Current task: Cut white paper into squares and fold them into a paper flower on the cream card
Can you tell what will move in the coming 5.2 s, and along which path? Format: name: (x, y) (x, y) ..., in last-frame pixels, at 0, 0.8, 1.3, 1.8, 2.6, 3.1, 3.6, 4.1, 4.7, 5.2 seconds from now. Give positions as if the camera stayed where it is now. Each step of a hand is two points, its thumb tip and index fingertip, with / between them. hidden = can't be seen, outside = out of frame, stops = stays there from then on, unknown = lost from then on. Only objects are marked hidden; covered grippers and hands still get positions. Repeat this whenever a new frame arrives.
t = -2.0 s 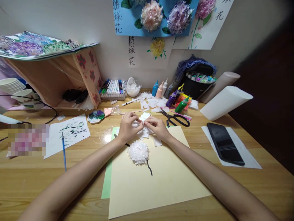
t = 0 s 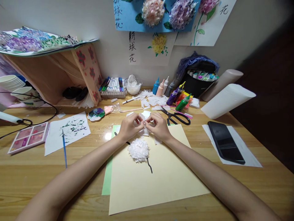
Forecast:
left hand: (143, 122)/(141, 122) (142, 122)/(142, 123) (135, 115)/(134, 116) (131, 109)/(131, 110) (143, 120)/(142, 120) (143, 120)/(142, 121) (143, 122)/(143, 121) (137, 116)/(137, 118) (134, 111)/(135, 107) (144, 120)/(143, 120)
right hand: (145, 122)/(148, 125) (145, 121)/(147, 124) (153, 116)/(154, 118) (151, 118)/(151, 119) (147, 120)/(146, 121) (146, 120)/(145, 121) (146, 122)/(145, 124) (148, 120)/(150, 121) (148, 119)/(149, 120) (146, 120)/(145, 121)

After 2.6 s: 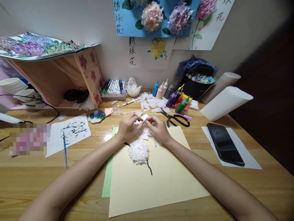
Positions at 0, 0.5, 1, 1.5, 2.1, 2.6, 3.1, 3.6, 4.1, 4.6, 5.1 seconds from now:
left hand: (143, 122)/(142, 122) (143, 122)/(142, 123) (143, 123)/(143, 123) (137, 117)/(137, 120) (134, 113)/(135, 109) (144, 122)/(143, 122) (144, 122)/(143, 123) (144, 123)/(143, 123) (144, 123)/(143, 123) (144, 123)/(144, 123) (142, 124)/(146, 121)

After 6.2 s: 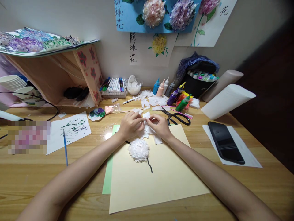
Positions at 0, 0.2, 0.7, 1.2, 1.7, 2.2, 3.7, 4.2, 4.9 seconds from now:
left hand: (143, 122)/(146, 120) (143, 121)/(142, 121) (143, 121)/(142, 122) (143, 121)/(141, 123) (142, 121)/(141, 123) (134, 111)/(133, 115) (143, 122)/(147, 123) (144, 123)/(147, 123) (145, 122)/(144, 121)

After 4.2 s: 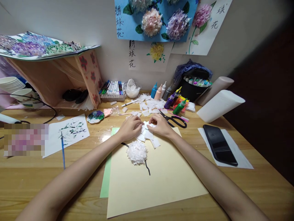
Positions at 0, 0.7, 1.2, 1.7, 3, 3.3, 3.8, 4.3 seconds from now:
left hand: (142, 126)/(145, 126) (143, 125)/(142, 124) (141, 122)/(140, 125) (139, 119)/(136, 123) (142, 123)/(141, 124) (142, 125)/(143, 123) (142, 124)/(140, 125) (141, 124)/(139, 125)
right hand: (148, 125)/(150, 124) (147, 121)/(149, 123) (148, 122)/(149, 123) (144, 124)/(146, 125) (144, 125)/(143, 129) stops

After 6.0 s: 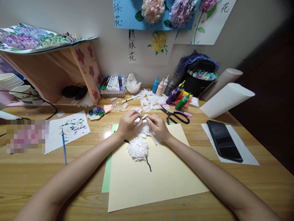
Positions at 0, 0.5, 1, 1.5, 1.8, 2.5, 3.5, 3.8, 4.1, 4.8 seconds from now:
white paper square: (145, 118) (146, 119) (145, 120) (145, 120) (144, 120) (145, 117) (132, 115) (133, 116) hidden hidden
white paper square: hidden hidden hidden hidden hidden hidden hidden hidden (144, 126) (145, 117)
left hand: (142, 119)/(143, 118) (143, 120)/(143, 120) (143, 121)/(142, 121) (142, 120)/(141, 122) (143, 120)/(141, 122) (144, 122)/(146, 117) (129, 107)/(129, 108) (129, 108)/(129, 105) (129, 109)/(130, 106) (143, 117)/(141, 119)
right hand: (147, 119)/(144, 123) (146, 119)/(144, 125) (145, 121)/(141, 122) (145, 123)/(141, 124) (145, 123)/(142, 124) (146, 119)/(143, 119) (150, 115)/(149, 116) (149, 115)/(149, 116) (142, 125)/(149, 128) (147, 118)/(149, 124)

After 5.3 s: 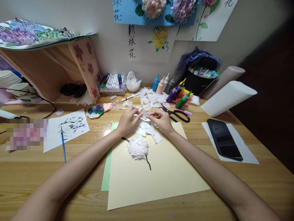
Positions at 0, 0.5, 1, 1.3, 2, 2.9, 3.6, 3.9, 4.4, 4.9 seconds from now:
right hand: (146, 116)/(149, 117) (147, 118)/(147, 117) (149, 115)/(147, 116) (146, 118)/(145, 117) (146, 116)/(145, 120) stops

